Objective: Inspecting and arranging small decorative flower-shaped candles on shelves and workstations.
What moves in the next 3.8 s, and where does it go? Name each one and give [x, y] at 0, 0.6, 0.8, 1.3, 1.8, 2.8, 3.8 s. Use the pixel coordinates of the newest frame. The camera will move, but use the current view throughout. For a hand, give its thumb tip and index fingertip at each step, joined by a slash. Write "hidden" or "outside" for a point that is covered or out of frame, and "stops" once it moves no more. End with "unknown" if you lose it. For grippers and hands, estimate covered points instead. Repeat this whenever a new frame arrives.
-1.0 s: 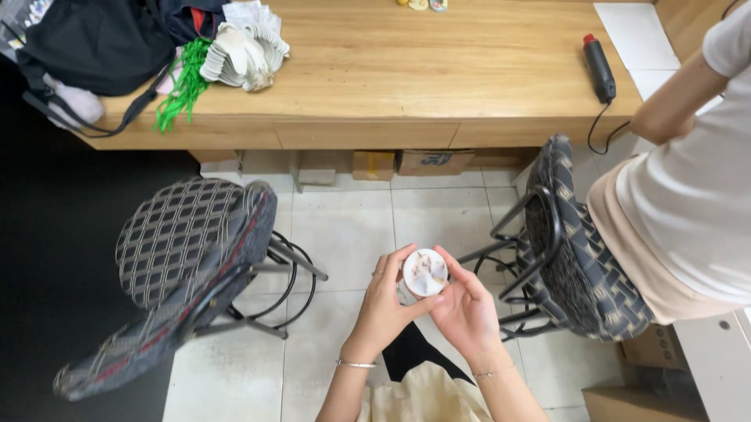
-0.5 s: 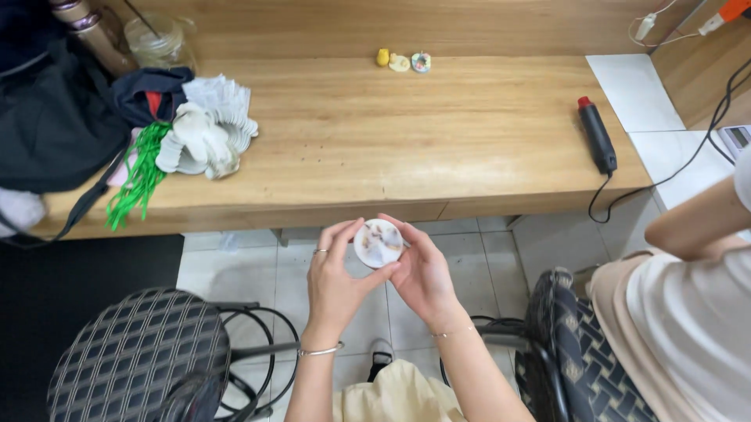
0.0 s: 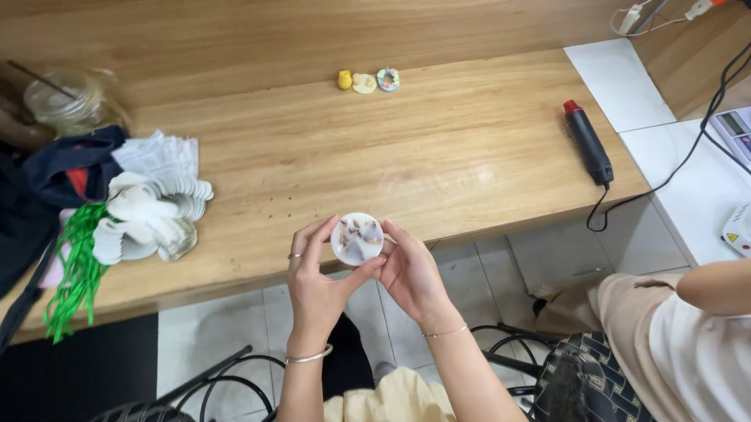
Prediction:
round white candle with dried flowers: [357, 238] [363, 136] [385, 139] [442, 99] [418, 80] [407, 80] [404, 56]
left hand: [378, 257]/[335, 215] [381, 178]/[362, 133] [384, 176]/[369, 133] [362, 186]/[361, 178] [395, 172]/[391, 164] [396, 202]/[391, 194] [361, 198]/[350, 193]
right hand: [391, 222]/[371, 226] [393, 173]/[386, 168] [407, 171]/[401, 168] [450, 119]/[448, 120] [427, 92]/[426, 93] [411, 93]/[408, 91] [376, 161]/[369, 160]

